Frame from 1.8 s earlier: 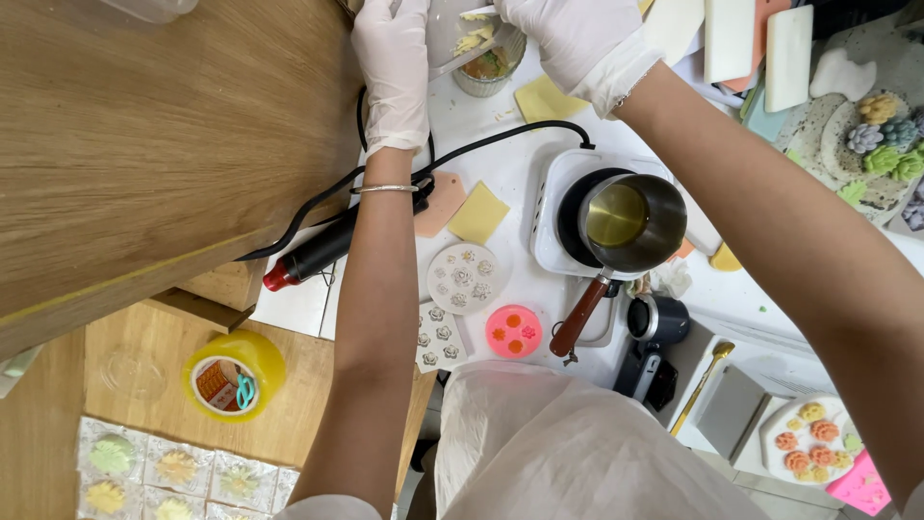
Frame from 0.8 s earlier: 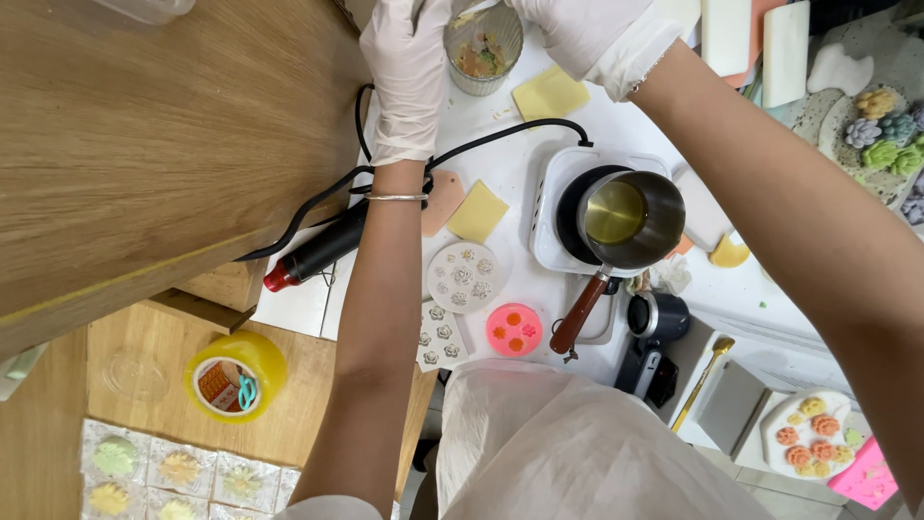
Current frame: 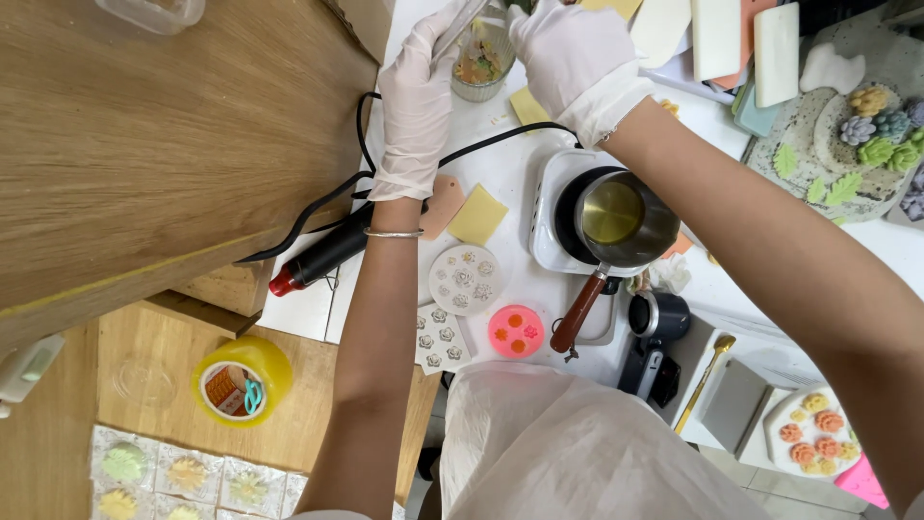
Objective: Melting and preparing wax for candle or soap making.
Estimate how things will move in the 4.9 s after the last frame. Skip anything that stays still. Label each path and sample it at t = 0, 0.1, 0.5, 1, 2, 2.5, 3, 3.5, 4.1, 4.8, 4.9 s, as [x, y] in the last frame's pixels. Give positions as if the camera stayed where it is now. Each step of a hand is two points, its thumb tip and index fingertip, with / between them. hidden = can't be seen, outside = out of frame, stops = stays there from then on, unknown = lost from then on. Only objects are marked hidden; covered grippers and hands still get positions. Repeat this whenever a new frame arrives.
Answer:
left hand: [453, 48]/[450, 13] [452, 49]/[450, 9] [451, 51]/[448, 15] [448, 53]/[448, 8] [448, 51]/[459, 5] [439, 52]/[447, 6] [456, 51]/outside [456, 61]/[434, 3] stops

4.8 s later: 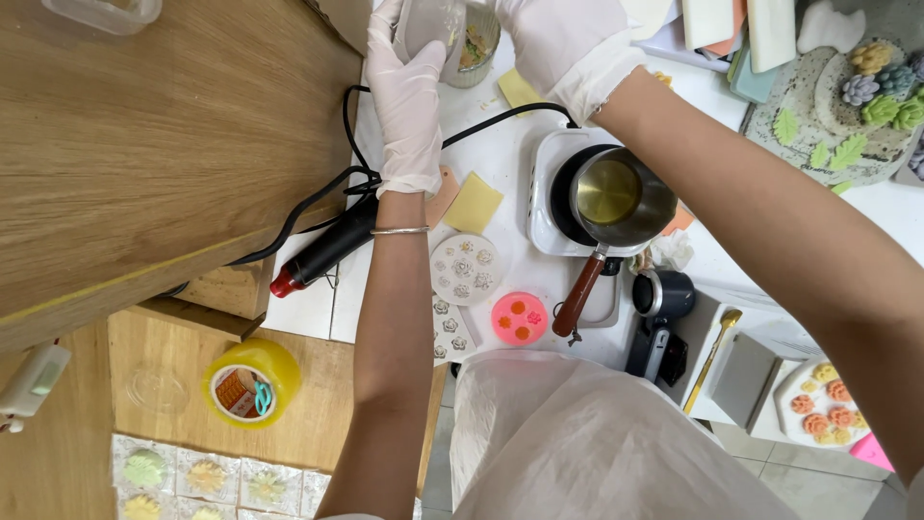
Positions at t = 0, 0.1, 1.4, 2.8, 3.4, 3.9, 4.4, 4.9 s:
gray silicone mold with oval cavity: [433, 29] [430, 23] [429, 14] [450, 9] [477, 11] [467, 15] [381, 34] [779, 202]
yellow craft knife with white blade: [468, 13] [468, 13] [468, 6] hidden hidden outside [842, 263] outside
left hand: [437, 48]/outside [438, 47]/outside [435, 48]/outside [435, 39]/outside [438, 64]/outside [441, 48]/outside [390, 75]/[366, 35] [793, 258]/[790, 204]
right hand: [519, 27]/[507, 18] [509, 22]/[499, 10] [512, 25]/[497, 11] [514, 44]/[503, 37] [536, 16]/outside outside outside outside

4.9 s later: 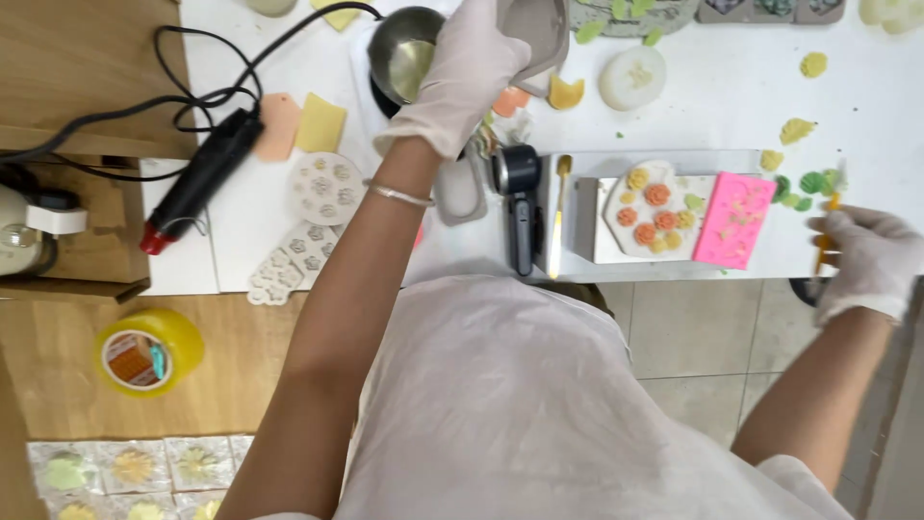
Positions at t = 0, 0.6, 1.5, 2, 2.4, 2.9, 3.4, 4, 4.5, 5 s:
gray silicone mold with oval cavity: [534, 32] [598, 115] [641, 134] [641, 134] [641, 134] [641, 134] [641, 134] [678, 88] [555, 38] [573, 30]
yellow craft knife with white blade: [826, 231] [733, 239] hidden hidden hidden hidden hidden hidden hidden hidden
small steel saucepan with wooden handle: [410, 55] [410, 55] [410, 55] [410, 55] [410, 55] [432, 63] [479, 40] [435, 20] outside [540, 0]
left hand: [516, 49]/[508, 8] [594, 120]/[597, 103] [456, 316]/[437, 328] [307, 206]/[274, 208] [310, 143]/[266, 143] [405, 141]/[403, 182] [475, 113]/[480, 154] [459, 96]/[466, 139] [499, 53]/[490, 82] [536, 51]/[517, 74]
right hand: [822, 206]/[823, 205] [737, 205]/[740, 205] [745, 176]/[737, 158] [448, 306]/[437, 282] [454, 308]/[443, 281] [541, 266]/[540, 250] [810, 120]/[821, 96] [695, 76]/[694, 65] [546, 0]/outside outside

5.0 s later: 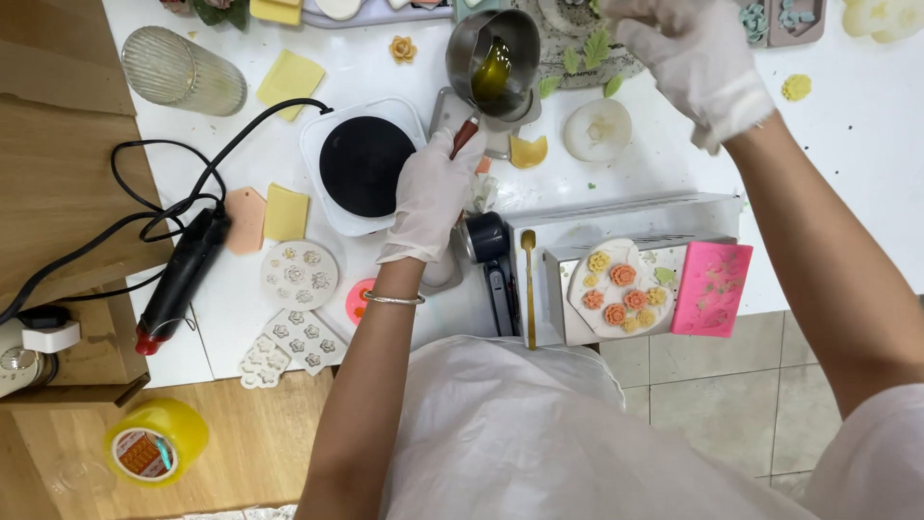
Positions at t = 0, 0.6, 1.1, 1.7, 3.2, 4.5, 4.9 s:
yellow craft knife with white blade: hidden [756, 249] [756, 249] [756, 249] [791, 241] [790, 255] [811, 266]
small steel saucepan with wooden handle: [492, 61] [508, 52] [518, 56] [497, 38] [517, 70] [511, 70] [505, 67]
left hand: [481, 140]/[470, 157] [488, 139]/[466, 143] [480, 148]/[470, 143] [486, 126]/[470, 117] [491, 138]/[473, 138] [500, 135]/[475, 144] [489, 136]/[477, 124]
right hand: [619, 28]/[611, 17] [919, 248]/[902, 213] outside/[913, 251] outside [785, 270]/[794, 256] [782, 274]/[792, 266] [794, 271]/[799, 267]

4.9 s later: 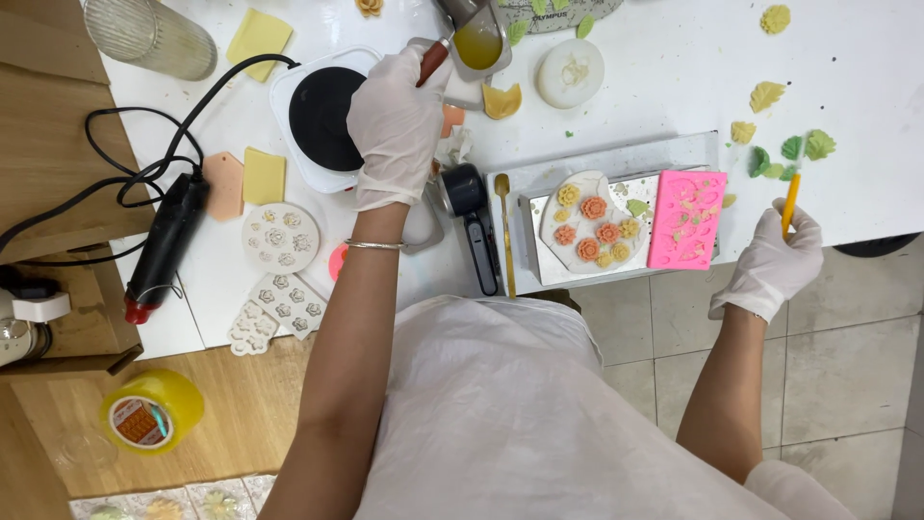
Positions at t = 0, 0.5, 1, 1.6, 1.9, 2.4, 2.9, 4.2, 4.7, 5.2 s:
gray silicone mold with oval cavity: [478, 40] [478, 40] [458, 36] [447, 49] [444, 56] [459, 62] stops
yellow craft knife with white blade: [790, 202] [568, 24] [497, 7] [485, 21] [480, 25] [484, 29] outside [545, 14] hidden hidden
small steel saucepan with wooden handle: [462, 7] [424, 3] outside [392, 2] [391, 4] [406, 6] [432, 3] [436, 25] [438, 35] [416, 44]
left hand: [439, 67]/[427, 58] [420, 56]/[407, 52] [401, 51]/[387, 49] [398, 53]/[383, 53] [399, 65]/[390, 72] [411, 84]/[399, 92] [424, 88]/[412, 87] [431, 82]/[418, 77] [431, 79]/[415, 76] [423, 66]/[407, 70]
right hand: [772, 208]/[778, 205] [564, 54]/[560, 33] [487, 43]/[491, 18] [481, 63]/[478, 36] [477, 68]/[473, 46] [486, 60]/[487, 40] [545, 15]/[543, 0] [542, 32]/[541, 17] unknown

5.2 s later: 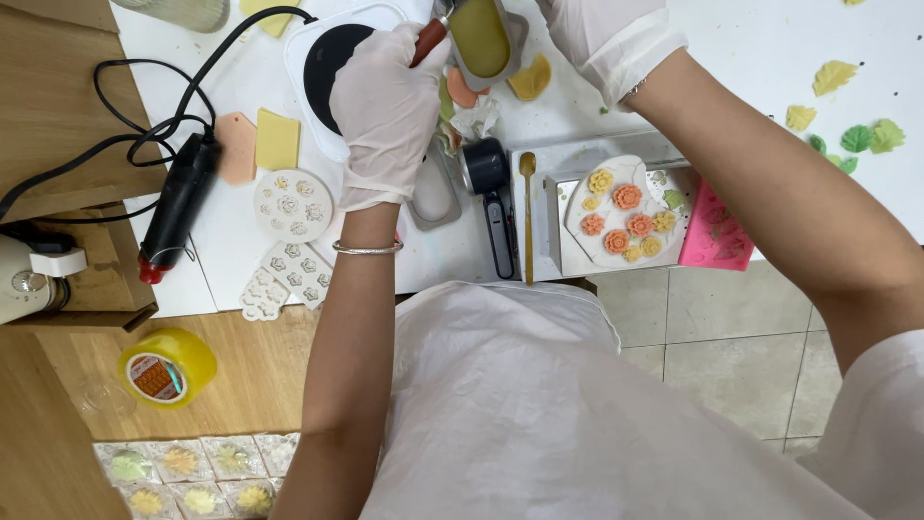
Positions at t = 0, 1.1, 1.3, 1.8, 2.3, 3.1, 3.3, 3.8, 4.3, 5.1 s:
yellow craft knife with white blade: hidden hidden hidden hidden hidden [512, 2] outside [533, 0] [542, 40] [379, 119]
small steel saucepan with wooden handle: [440, 14] [446, 16] [451, 8] outside outside outside outside outside outside [161, 177]
left hand: [447, 40]/[429, 44] [445, 39]/[431, 20] [448, 40]/[436, 15] [452, 42]/[445, 26] [449, 36]/[438, 15] [461, 52]/[444, 27] [458, 47]/[442, 25] [455, 37]/[442, 18] [412, 49]/[415, 49] [210, 267]/[247, 269]

